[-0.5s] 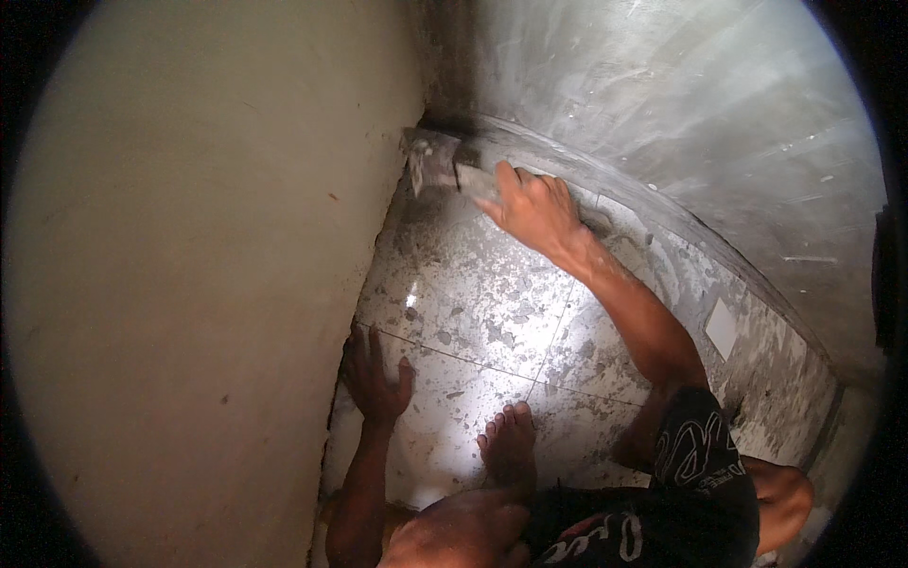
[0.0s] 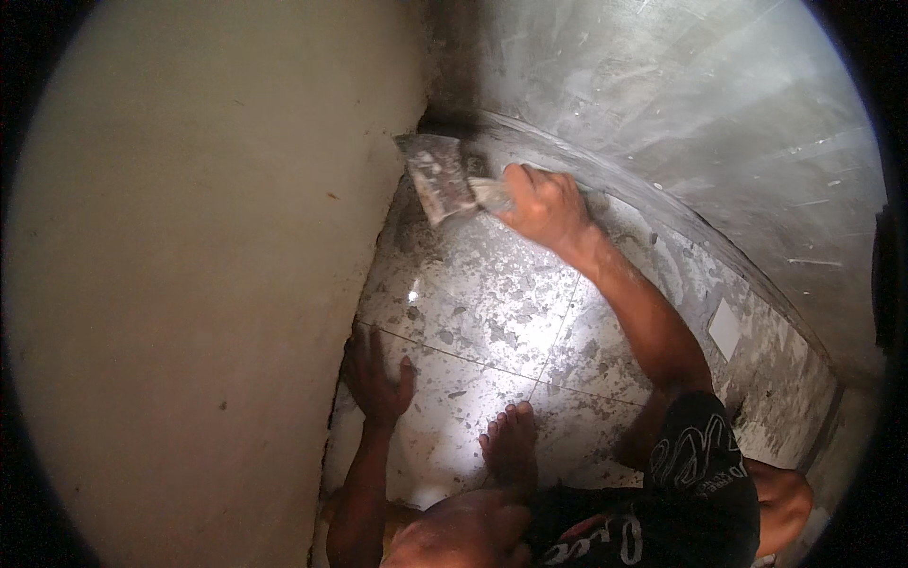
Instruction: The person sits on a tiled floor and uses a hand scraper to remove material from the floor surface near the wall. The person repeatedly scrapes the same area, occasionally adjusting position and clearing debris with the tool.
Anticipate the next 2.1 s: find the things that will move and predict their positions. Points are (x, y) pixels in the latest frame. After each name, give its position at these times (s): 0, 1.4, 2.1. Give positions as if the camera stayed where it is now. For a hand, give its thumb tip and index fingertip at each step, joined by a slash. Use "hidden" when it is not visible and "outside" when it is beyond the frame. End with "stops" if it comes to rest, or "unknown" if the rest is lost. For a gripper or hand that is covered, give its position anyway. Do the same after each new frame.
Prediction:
metal hand scraper: (463, 186) (592, 271) (630, 288)
left hand: (403, 361)/(372, 328) (480, 210)/(447, 165) (470, 187)/(438, 148)
right hand: (489, 193)/(512, 173) (593, 291)/(609, 302) (624, 316)/(636, 318)

